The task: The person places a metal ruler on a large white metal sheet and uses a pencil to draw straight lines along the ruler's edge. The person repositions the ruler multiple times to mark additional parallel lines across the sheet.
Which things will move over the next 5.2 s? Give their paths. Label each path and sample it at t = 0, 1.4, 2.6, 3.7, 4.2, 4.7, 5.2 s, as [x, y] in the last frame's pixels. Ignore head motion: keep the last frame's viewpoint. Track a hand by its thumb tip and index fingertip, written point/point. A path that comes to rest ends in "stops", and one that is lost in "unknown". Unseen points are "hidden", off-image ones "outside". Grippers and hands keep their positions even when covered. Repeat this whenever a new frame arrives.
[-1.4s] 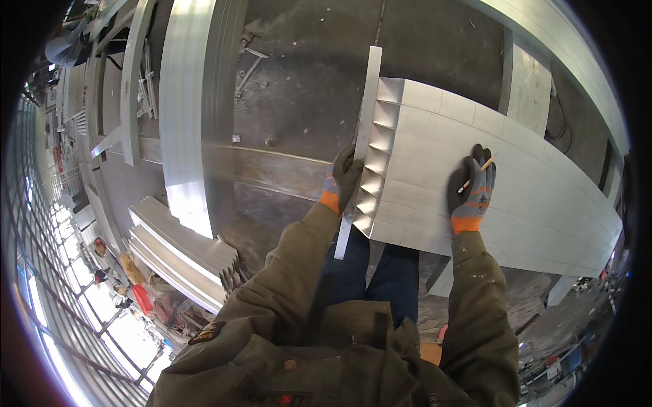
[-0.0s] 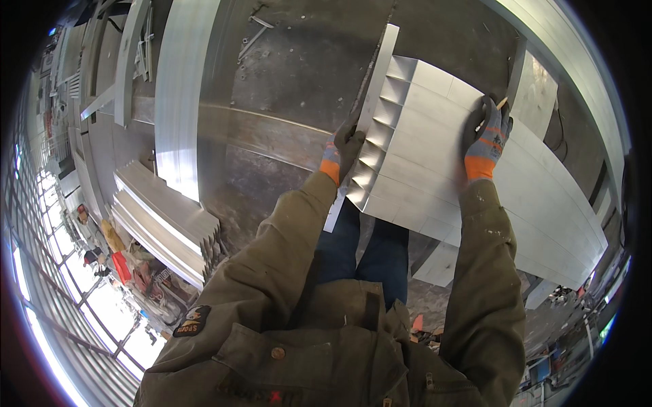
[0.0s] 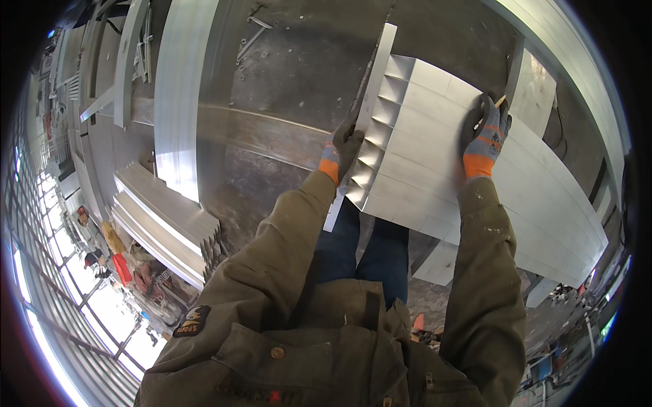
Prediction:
long metal ruler: [363, 125] [356, 122] [359, 125] [433, 95] [421, 80] [405, 116] [391, 129]
wooden pencil: [490, 112] [485, 110] [490, 112] [446, 250] [456, 234] [377, 246] [373, 244]
left hand: [358, 134]/[359, 113] [357, 131]/[354, 111] [354, 135]/[350, 115] [440, 82]/[448, 61] [434, 64]/[438, 51] [404, 110]/[396, 82] [400, 136]/[395, 99]
right hand: [481, 115]/[484, 95] [478, 118]/[485, 94] [479, 121]/[485, 98] [441, 234]/[446, 239] [452, 220]/[454, 227] [368, 235]/[379, 228] [360, 235]/[363, 235]

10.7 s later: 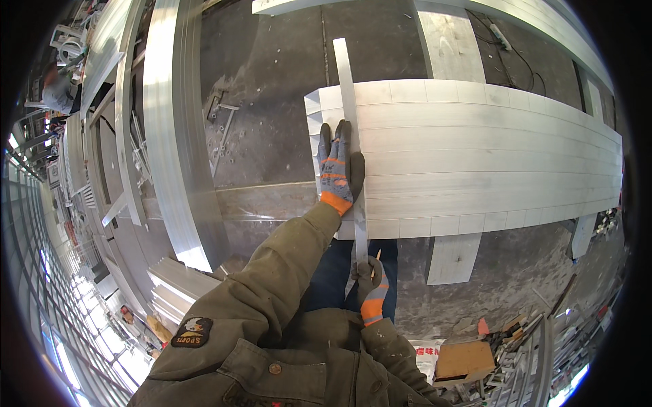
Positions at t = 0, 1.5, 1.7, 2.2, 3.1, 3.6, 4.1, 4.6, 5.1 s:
wooden pencil: [375, 264] [378, 264] [379, 263] [379, 263] [381, 266] [405, 161] [377, 120] [381, 176] [386, 264]
right hand: [361, 263]/[361, 260] [365, 264]/[364, 260] [365, 264]/[364, 260] [365, 265]/[365, 261] [366, 265]/[369, 261] [397, 159]/[394, 149] [372, 118]/[373, 112] [378, 173]/[378, 166] [380, 260]/[381, 252]

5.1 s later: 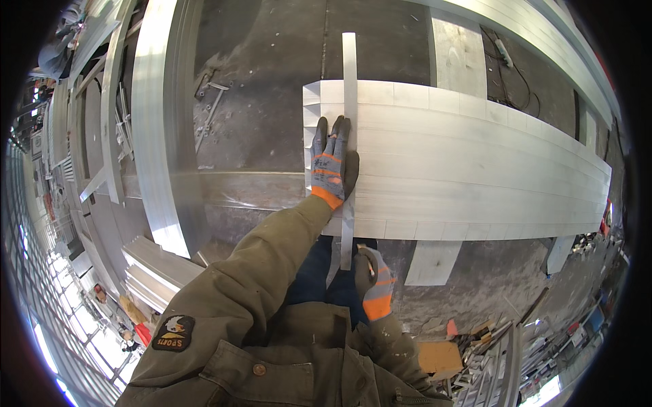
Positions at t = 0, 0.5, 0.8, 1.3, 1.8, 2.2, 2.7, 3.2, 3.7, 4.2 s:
long metal ruler: [351, 147] [366, 147] [375, 154] [371, 153] [365, 151] [372, 154] [371, 154] [364, 150] [371, 153] [373, 154]
left hand: [349, 154]/[344, 125] [367, 151]/[363, 117] [379, 149]/[376, 116] [375, 150]/[373, 115] unknown

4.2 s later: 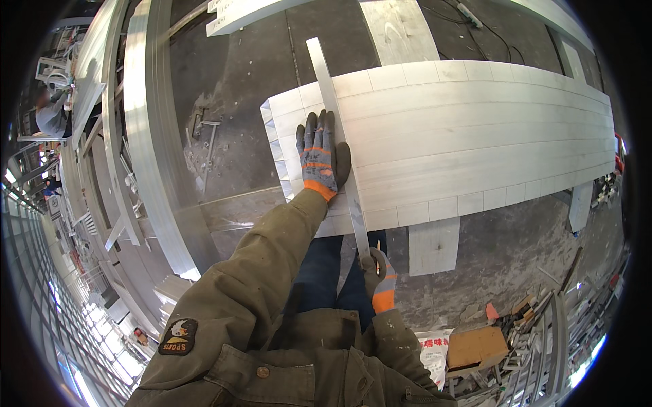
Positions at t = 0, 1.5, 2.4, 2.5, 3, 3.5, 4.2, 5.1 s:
long metal ruler: [344, 151] [344, 150] [366, 145] [361, 145] [358, 144] [357, 145] [351, 152] [369, 148]
wooden pencil: [378, 257] [384, 258] [398, 122] [390, 117] [372, 114] [385, 198] [387, 246] [409, 243]
left hand: [343, 146]/[328, 113] [345, 148]/[330, 115] [368, 150]/[351, 116] [363, 150]/[346, 115] [362, 151]/[348, 115] [361, 148]/[345, 111] [353, 145]/[352, 114] unknown
right hand: [364, 257]/[366, 251] [369, 259]/[371, 252] [390, 118]/[391, 108] [385, 121]/[385, 109] [370, 115]/[367, 105] [386, 207]/[384, 190] [368, 268]/[378, 249] [388, 260]/[400, 245]

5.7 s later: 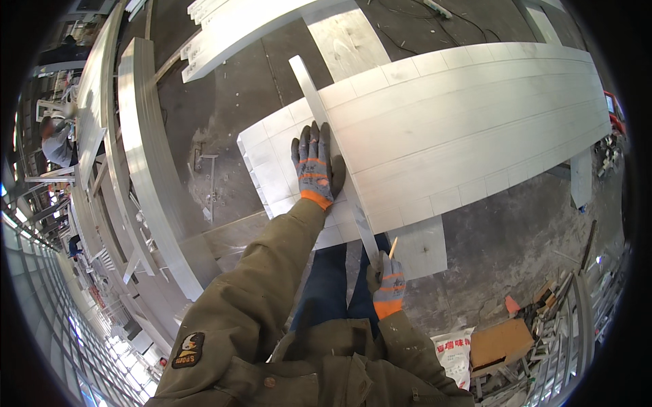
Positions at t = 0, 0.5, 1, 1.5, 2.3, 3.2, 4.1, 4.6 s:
wooden pencil: [392, 251] [391, 251] [392, 250] [391, 251] [390, 250] [389, 251] [388, 252] [390, 210]
right hand: [381, 276]/[383, 252] [374, 274]/[383, 253] [378, 276]/[381, 252] [378, 275]/[382, 251] [375, 274]/[381, 252] [369, 269]/[378, 253] [370, 270]/[377, 254] [390, 219]/[389, 203]

